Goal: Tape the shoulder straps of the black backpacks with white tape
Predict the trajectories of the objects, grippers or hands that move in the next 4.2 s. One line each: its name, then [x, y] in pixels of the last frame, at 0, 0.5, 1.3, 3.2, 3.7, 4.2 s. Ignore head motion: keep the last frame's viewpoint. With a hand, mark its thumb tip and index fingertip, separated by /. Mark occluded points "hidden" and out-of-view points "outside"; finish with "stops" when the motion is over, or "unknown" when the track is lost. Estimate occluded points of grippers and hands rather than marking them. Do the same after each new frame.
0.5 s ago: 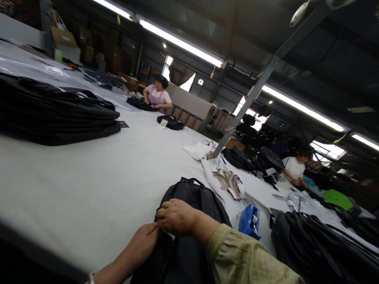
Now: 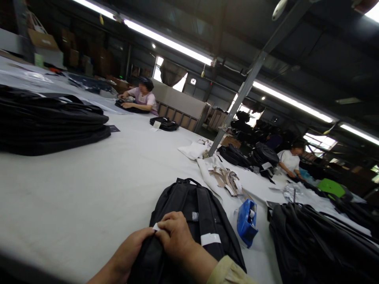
black backpack with white strap bands: [189, 235] [192, 235] [190, 243] hidden hidden [193, 234]
white paper strip: [157, 227] [162, 228] [164, 230] hidden hidden [167, 233]
left hand: [159, 227]/[162, 236] [167, 229]/[166, 236] [168, 230]/[166, 237] unknown
right hand: [157, 233]/[156, 229] [161, 235]/[161, 228] [168, 233]/[167, 221] unknown

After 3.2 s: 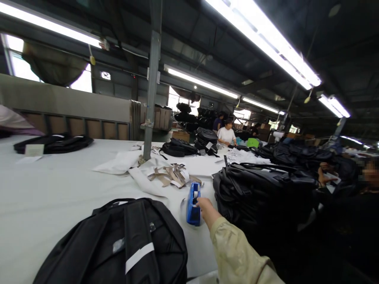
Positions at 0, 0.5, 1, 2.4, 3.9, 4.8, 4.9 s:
black backpack with white strap bands: hidden hidden [108, 280] outside [114, 283] [120, 283] [116, 283]
white paper strip: hidden hidden outside outside [110, 279] [106, 280] [104, 279]

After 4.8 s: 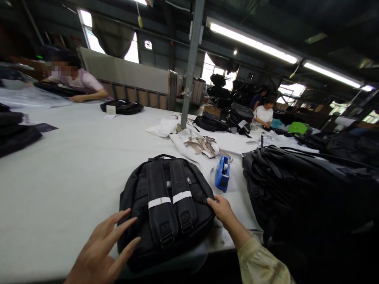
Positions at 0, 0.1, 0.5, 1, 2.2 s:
black backpack with white strap bands: [167, 207] [165, 206] [148, 198] [151, 196] [157, 192]
white paper strip: [159, 202] [158, 200] [133, 188] [138, 186] [147, 182]
left hand: [138, 241]/[140, 220] [127, 259]/[133, 233] [97, 242]/[89, 240] [150, 218]/[153, 218] [159, 215]/[160, 211]
right hand: [207, 199]/[209, 200] [204, 200]/[206, 200] [178, 216]/[180, 215] [182, 212]/[186, 214] [183, 208]/[180, 210]

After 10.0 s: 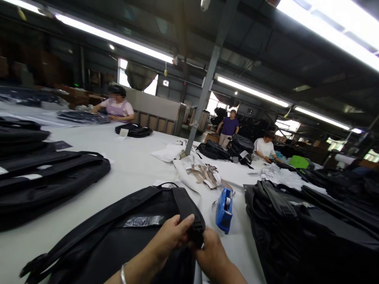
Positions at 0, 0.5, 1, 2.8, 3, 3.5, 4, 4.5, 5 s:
black backpack with shiny back patch: [130, 241] [130, 237] [137, 233] [148, 212] [137, 227] [130, 238] [142, 256] [152, 241] [132, 237]
left hand: [196, 216]/[195, 225] [185, 205]/[190, 205] [189, 209]/[194, 210] [192, 206]/[196, 206] [188, 203]/[195, 204] [183, 195]/[191, 194] [175, 168]/[188, 170] [183, 169]/[192, 172] [203, 216]/[206, 224]
right hand: [189, 241]/[186, 240] outside/[225, 283] [188, 226]/[189, 236] [190, 225]/[190, 230] [191, 228]/[190, 230] [189, 235]/[186, 239] [186, 239]/[187, 246] [188, 220]/[186, 208] [209, 213]/[189, 222]

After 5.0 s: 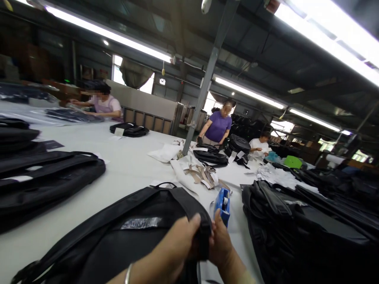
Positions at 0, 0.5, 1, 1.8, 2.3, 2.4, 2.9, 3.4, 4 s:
black backpack with shiny back patch: [130, 241] [142, 231] [152, 215] [156, 210] [152, 216] [146, 219] [142, 235] [137, 235] [158, 248]
left hand: [202, 217]/[205, 225] [141, 191]/[135, 197] [151, 188]/[149, 191] [154, 194]/[155, 190] [153, 193]/[148, 194] [150, 194]/[142, 196] [152, 196]/[147, 193] [165, 267]/[178, 244] [183, 175]/[189, 174]

